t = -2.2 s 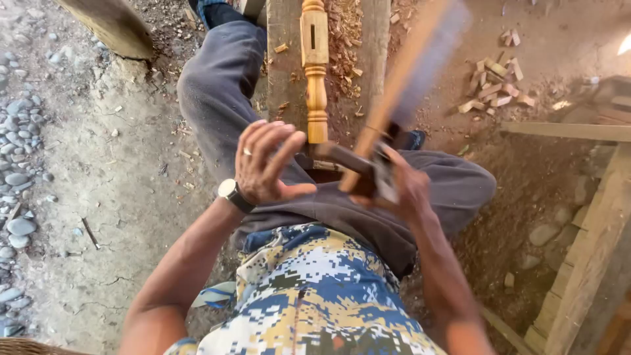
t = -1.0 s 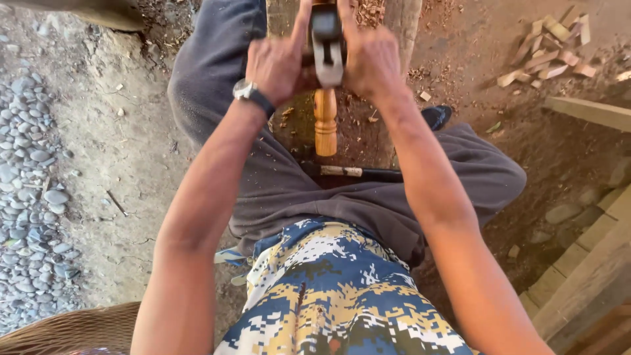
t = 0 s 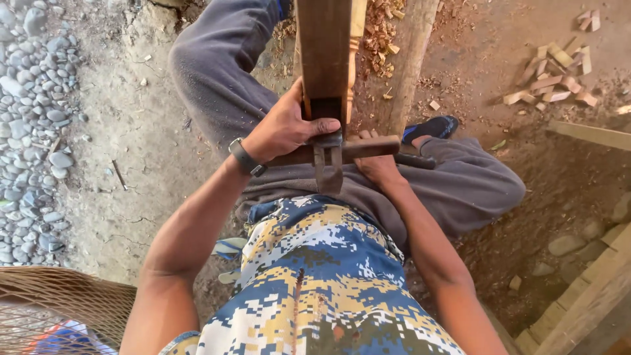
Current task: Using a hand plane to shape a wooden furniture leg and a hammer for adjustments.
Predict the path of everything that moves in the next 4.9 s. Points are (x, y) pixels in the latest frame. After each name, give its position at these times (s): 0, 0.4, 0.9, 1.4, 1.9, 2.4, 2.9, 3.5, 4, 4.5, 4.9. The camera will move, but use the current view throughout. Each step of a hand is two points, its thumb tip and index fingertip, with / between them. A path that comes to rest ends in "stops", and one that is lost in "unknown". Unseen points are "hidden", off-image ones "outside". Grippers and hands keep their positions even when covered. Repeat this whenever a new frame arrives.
long wooden hand plane with cross handle: (324, 87) (251, 73) (297, 58) (320, 59) (317, 62) (341, 83) (341, 81) (337, 84) (332, 79) stops
claw hammer with black grip: (380, 158) (367, 153) (456, 203) (398, 218) (386, 203) (389, 212) (393, 190) (391, 183) (386, 186) (387, 187) (406, 165)
left hand: (350, 133)/(336, 93) (273, 101)/(263, 71) (309, 76)/(305, 59) (332, 78)/(336, 71) (328, 81)/(327, 70) (347, 117)/(352, 75) (343, 113)/(343, 77) (352, 114)/(345, 86) (350, 110)/(341, 82) (352, 112)/(342, 83) (361, 108)/(350, 78)
right hand: (348, 151)/(354, 142) (350, 145)/(348, 140) (434, 211)/(428, 195) (378, 211)/(391, 202) (377, 197)/(386, 190) (386, 212)/(398, 203) (380, 189)/(400, 179) (383, 182)/(394, 172) (377, 194)/(388, 176) (379, 192)/(392, 178) (408, 163)/(395, 189)

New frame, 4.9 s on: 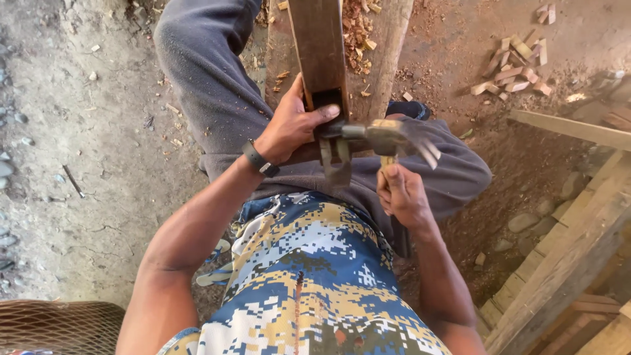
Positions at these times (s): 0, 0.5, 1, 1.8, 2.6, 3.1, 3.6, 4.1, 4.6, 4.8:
long wooden hand plane with cross handle: (322, 81) (330, 86) (334, 81) (322, 109) (281, 143) (324, 113) (325, 106) (309, 128) (339, 131) (336, 126)
claw hammer with black grip: (390, 166) (395, 175) (382, 184) (402, 161) (395, 135) (398, 140) (393, 136) (382, 124) (386, 129) (389, 130)
left hand: (348, 113)/(336, 80) (351, 116)/(339, 83) (348, 113)/(336, 86) (308, 31)/outside (305, 92)/(310, 8) (300, 23)/outside (318, 35)/outside (325, 55)/(323, 3) (322, 54)/(335, 18) (327, 55)/(330, 15)
right hand: (394, 167)/(380, 191) (398, 180)/(385, 199) (370, 193)/(389, 178) (389, 175)/(381, 168) (393, 111)/(382, 129) (396, 122)/(382, 136) (391, 111)/(377, 127) (378, 94)/(369, 111) (386, 109)/(376, 126) (388, 110)/(378, 127)

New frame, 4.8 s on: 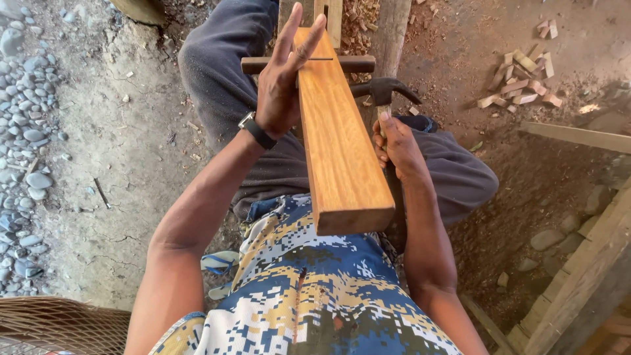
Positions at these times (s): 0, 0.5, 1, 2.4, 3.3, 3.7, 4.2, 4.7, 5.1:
long wooden hand plane with cross handle: (334, 128) (334, 123) (269, 44) (262, 57) (317, 82) (261, 89) (317, 111) (319, 106) (235, 112)
claw hammer with black grip: (386, 133) (388, 133) (401, 150) (393, 169) (365, 176) (405, 155) (399, 152) (395, 148) (403, 141)
left hand: (324, 66)/(321, 28) (322, 66)/(317, 21) (286, 51)/(272, 28) (284, 76)/(271, 49) (338, 106)/(320, 78) (304, 58)/(308, 24) (292, 33)/outside (298, 42)/outside (306, 52)/(255, 4)
right hand: (384, 113)/(376, 131) (386, 114)/(378, 131) (398, 128)/(388, 145) (381, 171)/(386, 161) (351, 185)/(359, 167) (399, 162)/(387, 151) (392, 166)/(374, 162) (387, 162)/(372, 161) (403, 144)/(386, 143)

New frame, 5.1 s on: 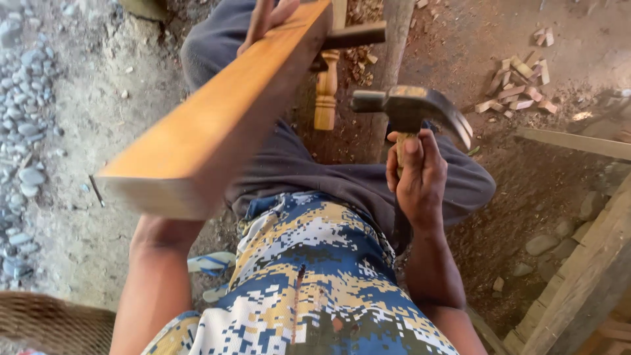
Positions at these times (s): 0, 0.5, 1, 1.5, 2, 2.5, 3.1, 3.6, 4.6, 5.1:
long wooden hand plane with cross handle: (242, 104) (237, 117) (315, 97) (320, 99) (282, 44) (291, 60) (299, 47) (341, 30) (332, 26) (324, 38)
claw hammer with black grip: (408, 136) (403, 136) (406, 132) (402, 132) (390, 59) (409, 117) (395, 149) (364, 131) stops
left hand: (313, 46)/outside (272, 52)/outside (307, 32)/outside (300, 30)/outside (294, 87)/(281, 70) (303, 74)/(302, 69) (302, 54)/(293, 40) (331, 17)/(310, 9) (319, 30)/(307, 5) (307, 64)/(307, 31)
right hand: (409, 139)/(391, 138) (402, 116)/(390, 123) (401, 137)/(389, 131) (397, 139)/(386, 133) (384, 66)/(392, 52) (416, 109)/(396, 119) (365, 157)/(362, 141) (323, 82)/(357, 41) unknown

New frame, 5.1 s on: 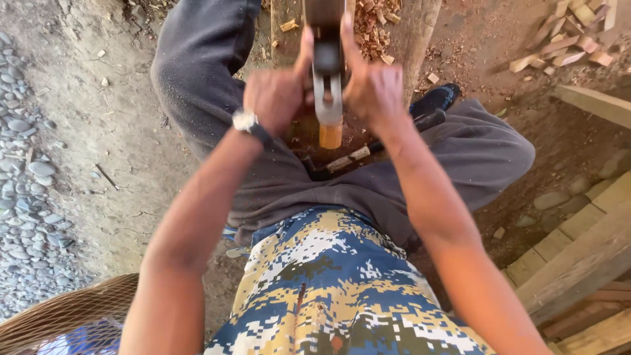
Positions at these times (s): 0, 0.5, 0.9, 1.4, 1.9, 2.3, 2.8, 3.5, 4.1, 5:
long wooden hand plane with cross handle: (326, 41) (350, 67) (354, 2) (299, 114) (287, 148) (302, 150) (303, 111) (290, 90) (327, 49) (329, 40)
claw hammer with black grip: (370, 150) (370, 150) (370, 150) (370, 150) (382, 137) (417, 193) (385, 263) (394, 198) (381, 156) (381, 156)
left hand: (306, 72)/(304, 33) (326, 110)/(330, 71) (334, 33)/outside (318, 150)/(312, 122) (311, 178)/(296, 148) (324, 180)/(310, 139) (315, 126)/(309, 106) (301, 108)/(299, 89) (338, 35)/(308, 5) (312, 92)/(310, 37)
right hand: (332, 59)/(352, 19) (357, 97)/(375, 60) (357, 6)/outside (327, 189)/(312, 164) (352, 152)/(349, 147) (401, 184)/(400, 176) (386, 267)/(384, 245) (366, 198)/(385, 191) (341, 156)/(362, 126) (318, 80)/(355, 29)

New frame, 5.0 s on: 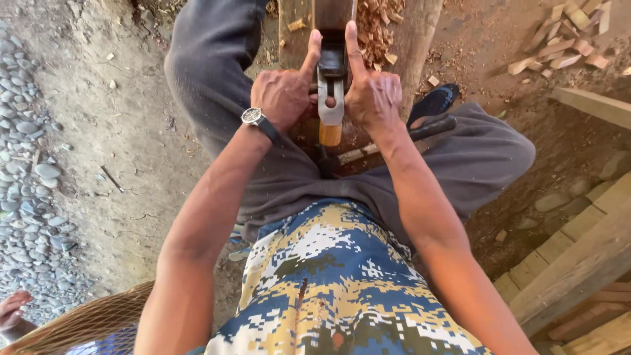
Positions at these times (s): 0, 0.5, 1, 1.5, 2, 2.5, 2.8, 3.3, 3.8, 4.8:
long wooden hand plane with cross handle: (333, 39) (335, 54) outside (344, 44) outside outside outside outside (302, 110) (342, 125)
right hand: (322, 78)/(358, 28) (337, 41)/(364, 37) unknown

